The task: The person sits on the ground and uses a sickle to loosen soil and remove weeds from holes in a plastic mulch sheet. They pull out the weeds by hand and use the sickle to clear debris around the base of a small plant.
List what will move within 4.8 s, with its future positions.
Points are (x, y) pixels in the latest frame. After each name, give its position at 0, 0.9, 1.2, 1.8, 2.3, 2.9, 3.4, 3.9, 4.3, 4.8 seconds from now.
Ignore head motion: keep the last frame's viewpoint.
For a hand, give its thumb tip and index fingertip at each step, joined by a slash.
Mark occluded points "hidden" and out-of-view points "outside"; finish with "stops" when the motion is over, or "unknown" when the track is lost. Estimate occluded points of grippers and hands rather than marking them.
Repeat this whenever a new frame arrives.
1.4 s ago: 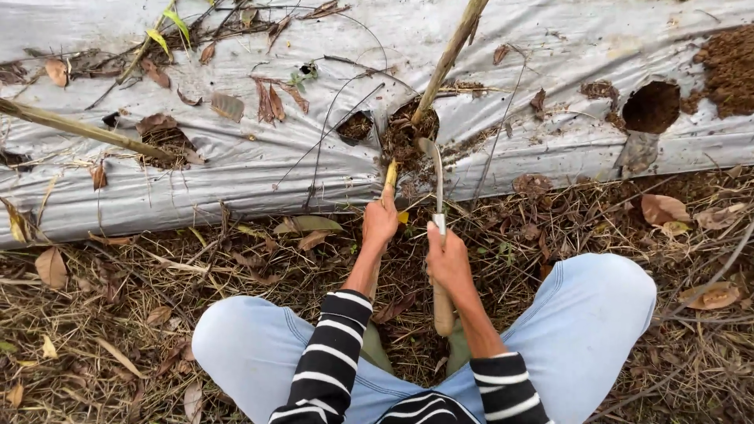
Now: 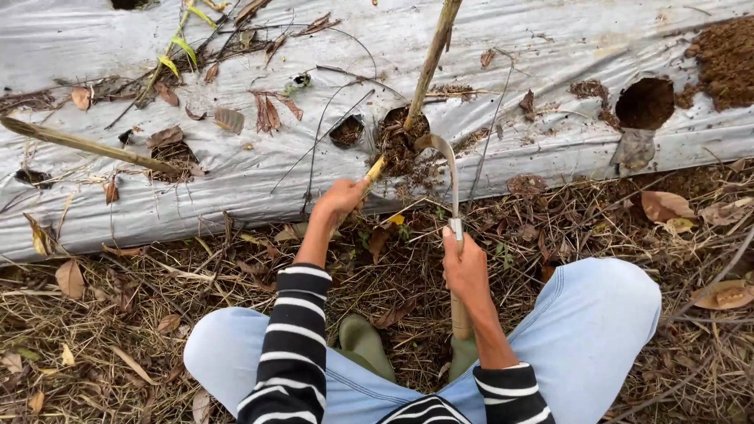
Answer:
sickle with wooden handle: (456, 227) (462, 218) (455, 219) (448, 223) (443, 221) (436, 225) (431, 224) (437, 233) (436, 225) (448, 226)
pale cut plant stalk with root clump: (369, 178) (320, 176) (323, 180) (318, 176) (315, 174) (314, 178) (316, 179) (313, 178) (314, 185) (312, 163)
left hand: (365, 181)/(360, 193) (350, 168)/(348, 166) (363, 175)/(348, 171) (359, 173)/(344, 168) (356, 173)/(340, 166) (356, 175)/(341, 170) (348, 172)/(340, 169) (344, 175)/(335, 168) (376, 171)/(359, 172) (377, 157)/(358, 156)
right hand: (449, 236)/(444, 250) (453, 220)/(450, 240) (443, 216)/(443, 239) (442, 225)/(442, 246) (438, 225)/(435, 246) (432, 229)/(429, 250) (428, 230)/(426, 249) (433, 239)/(428, 259) (429, 231)/(429, 248) (440, 232)/(440, 251)

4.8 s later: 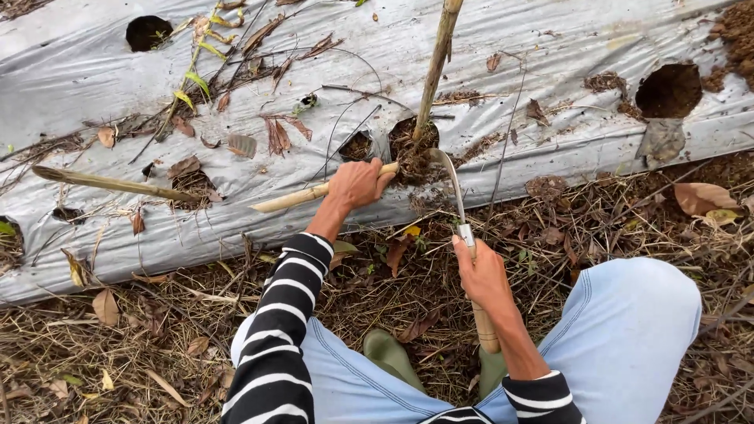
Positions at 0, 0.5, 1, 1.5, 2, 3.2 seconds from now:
sickle with wooden handle: (467, 236) (466, 239) (462, 243) (456, 236) (467, 227) (495, 230)
pale cut plant stalk with root clump: (329, 188) (326, 182) (330, 190) (333, 201) (333, 204) (379, 165)
right hand: (458, 242)/(461, 262) (460, 243)/(457, 267) (459, 246)/(451, 270) (448, 242)/(450, 263) (456, 236)/(467, 258) (483, 234)/(478, 260)

